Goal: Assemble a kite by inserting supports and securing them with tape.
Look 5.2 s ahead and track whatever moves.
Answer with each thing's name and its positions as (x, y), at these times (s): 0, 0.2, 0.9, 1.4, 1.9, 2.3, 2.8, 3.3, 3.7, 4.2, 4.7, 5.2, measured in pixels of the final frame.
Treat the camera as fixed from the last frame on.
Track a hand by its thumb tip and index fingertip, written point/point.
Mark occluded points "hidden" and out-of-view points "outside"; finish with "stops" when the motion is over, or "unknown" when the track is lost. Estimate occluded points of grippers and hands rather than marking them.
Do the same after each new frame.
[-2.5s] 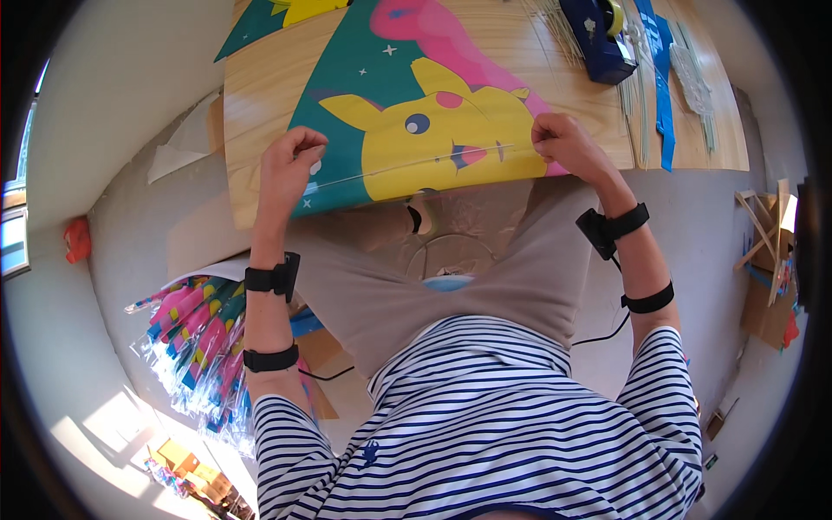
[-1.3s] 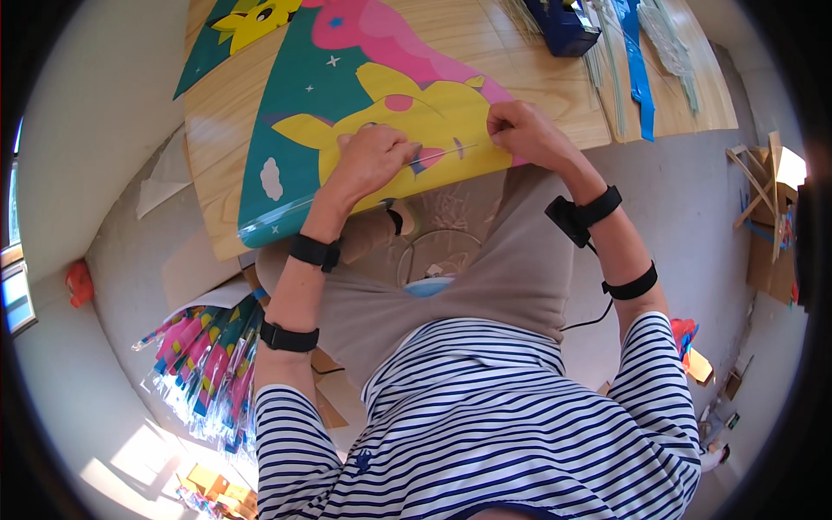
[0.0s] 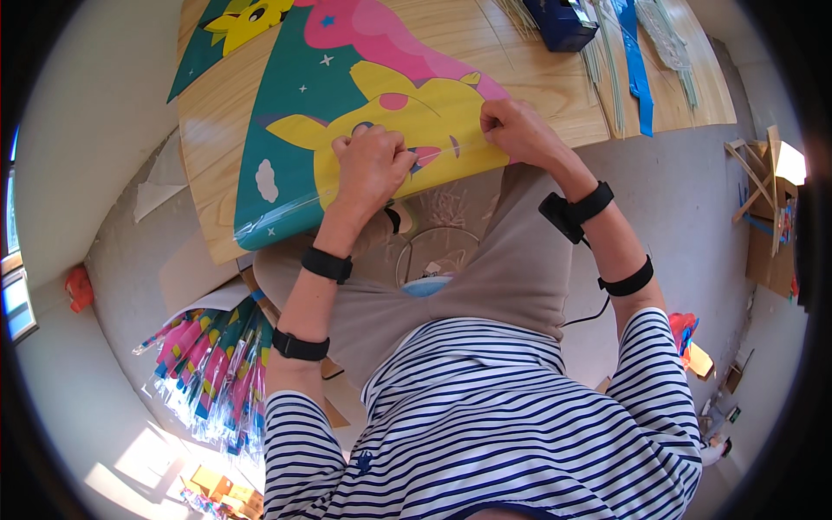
thin pale kite rod: (387, 166) (389, 166) (390, 167) (389, 168) (388, 169) (387, 169) (388, 167) (382, 172) (379, 174) (389, 173) (370, 175) (356, 184)
left hand: (412, 157)/(399, 160) (409, 158)/(400, 161) (414, 158)/(398, 163) (413, 158)/(399, 162) (413, 157)/(399, 161) (412, 158)/(400, 162) (386, 150)/(373, 140) (411, 226)/(394, 172) (410, 226)/(399, 171) (398, 223)/(398, 171) (391, 234)/(361, 181) (297, 255)/(252, 224)
right hand: (492, 132)/(493, 127) (492, 130)/(491, 127) (493, 127)/(490, 129) (492, 134)/(491, 127) (489, 138)/(497, 121) (488, 147)/(492, 127) (448, 196)/(442, 148) (452, 199)/(445, 146) (447, 207)/(451, 146) (462, 203)/(464, 141) (432, 190)/(430, 133) (443, 192)/(433, 135)

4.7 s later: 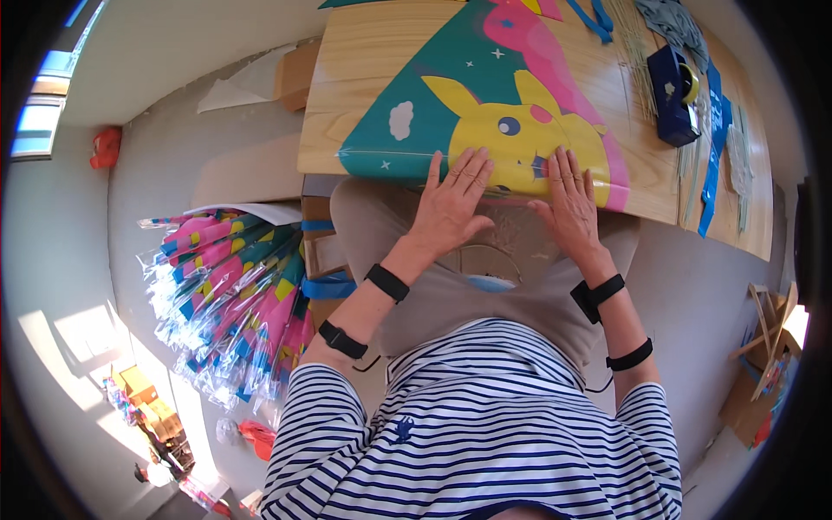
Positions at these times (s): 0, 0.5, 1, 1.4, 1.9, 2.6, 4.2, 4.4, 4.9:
thin pale kite rod: (501, 162) (486, 163) (497, 161) (503, 163) (505, 161) (509, 162) (474, 156) stops
left hand: (485, 223)/(489, 164) (388, 202)/(361, 153) (433, 210)/(421, 153) (429, 212)/(424, 154) (427, 212)/(424, 154) (427, 211)/(423, 154) (363, 170)/(359, 167) (385, 175)/(381, 173) (354, 179)/(349, 173)
right hand: (534, 202)/(555, 155) (541, 208)/(556, 157) (493, 222)/(511, 167) (519, 225)/(543, 176) (543, 213)/(557, 171) (529, 186)/(526, 173) (423, 126)/(431, 101) (401, 132)/(411, 116) (420, 100)/(433, 100)

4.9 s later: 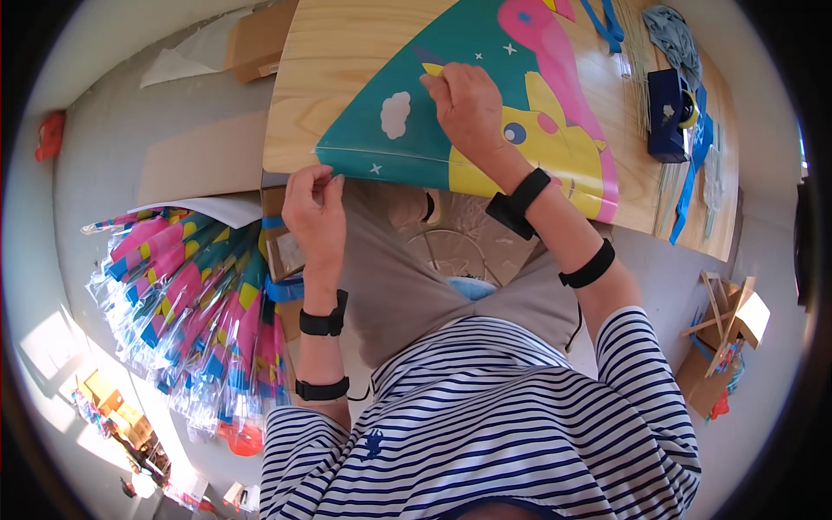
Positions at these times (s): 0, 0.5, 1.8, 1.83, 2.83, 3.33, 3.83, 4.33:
left hand: (336, 177)/(330, 171) (404, 187)/(408, 177) (420, 161)/(425, 158) (417, 161)/(422, 157) (448, 166)/(452, 162) (451, 169)/(456, 164) (423, 165)/(424, 161) (333, 171)/(324, 167)
right hand: (422, 89)/(438, 90) (487, 145)/(491, 140) (608, 205)/(611, 202) (611, 206)/(613, 202) (509, 195)/(509, 179) (491, 184)/(490, 171) (506, 181)/(511, 176) (554, 188)/(558, 183)

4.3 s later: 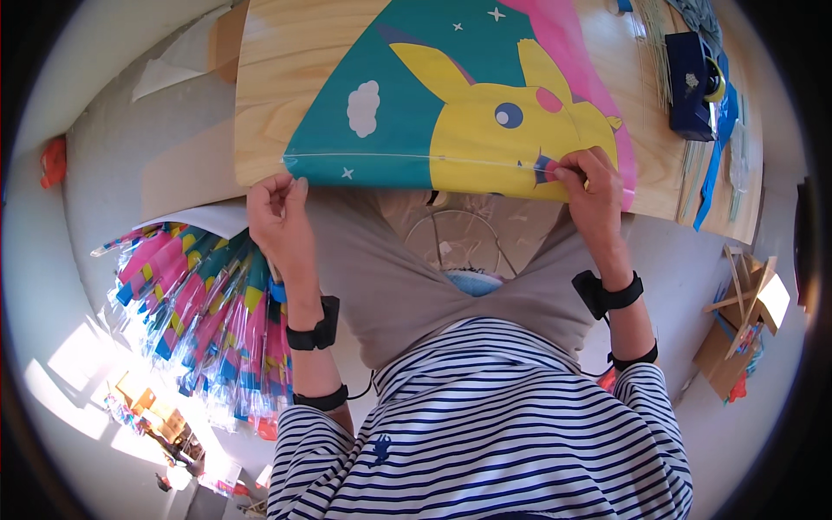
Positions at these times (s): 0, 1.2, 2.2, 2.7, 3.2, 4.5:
teal and pink Pikachu kite sheet: (497, 156) (496, 159) (497, 160) (533, 172) (533, 174) (591, 265)
thin pale kite rod: (478, 159) (481, 158) (479, 157) (503, 155) (515, 166) (564, 234)
left hand: (304, 180)/(295, 177) (304, 161)/(296, 162) (292, 141)/(285, 130) (254, 138)/(248, 109) (264, 137)/(254, 106) (297, 140)/(249, 122)
right hand: (558, 171)/(563, 166) (551, 169)/(553, 164) (556, 167)/(559, 162) (592, 111)/(597, 106) (529, 109)/(526, 72) (373, 81)/(384, 63)

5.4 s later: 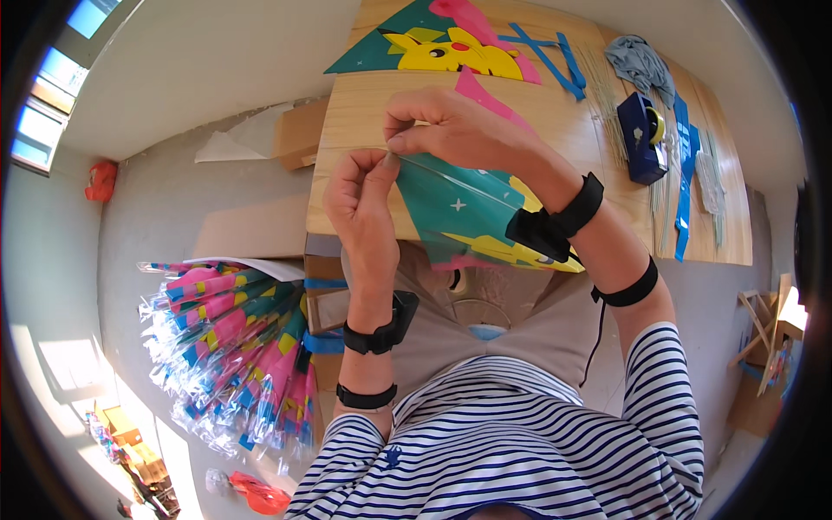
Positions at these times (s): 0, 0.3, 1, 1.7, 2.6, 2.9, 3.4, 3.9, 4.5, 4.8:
teal and pink Pikachu kite sheet: (536, 218) (534, 217) (520, 227) (508, 228) (517, 217) stops
thin pale kite rod: (510, 205) (510, 207) (504, 216) (490, 224) (506, 217) stops
left hand: (386, 156)/(391, 160) (383, 161)/(389, 162) (353, 158)/(356, 160) (351, 171)/(351, 172) (471, 248)/(470, 217) (482, 249)/(476, 213) unknown
right hand: (396, 147)/(398, 144) (391, 146)/(398, 148) (530, 191)/(529, 180) (558, 177)/(564, 176) (551, 175)/(556, 170) (487, 197)/(494, 195) stops

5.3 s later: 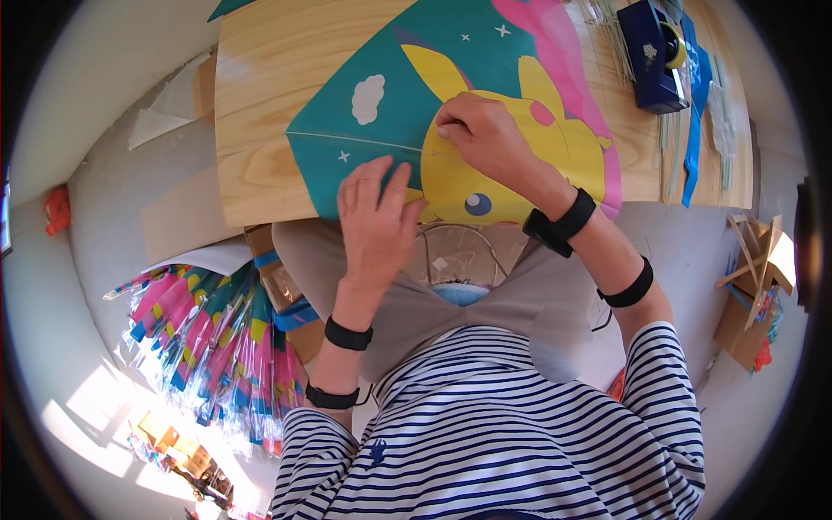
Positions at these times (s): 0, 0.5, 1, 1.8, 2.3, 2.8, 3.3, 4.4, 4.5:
teal and pink Pikachu kite sheet: (486, 161) (488, 160) (517, 194) (668, 294) (561, 453) (511, 222) (486, 196) (480, 194) (476, 197)
thin pale kite rod: (468, 156) (473, 155) (500, 203) (562, 361) outside (529, 231) (491, 195) (483, 201) (483, 201)
left hand: (413, 203)/(401, 169) (347, 219)/(333, 198) (396, 261)/(392, 231) (378, 207)/(364, 150) unknown
right hand: (448, 130)/(452, 129) (483, 239)/(486, 236) (418, 313)/(438, 241) (724, 368)/(740, 341) (773, 301)/(775, 294) (650, 141)/(657, 139) (624, 148)/(628, 142) (681, 90)/(679, 89) (668, 92)/(670, 91)

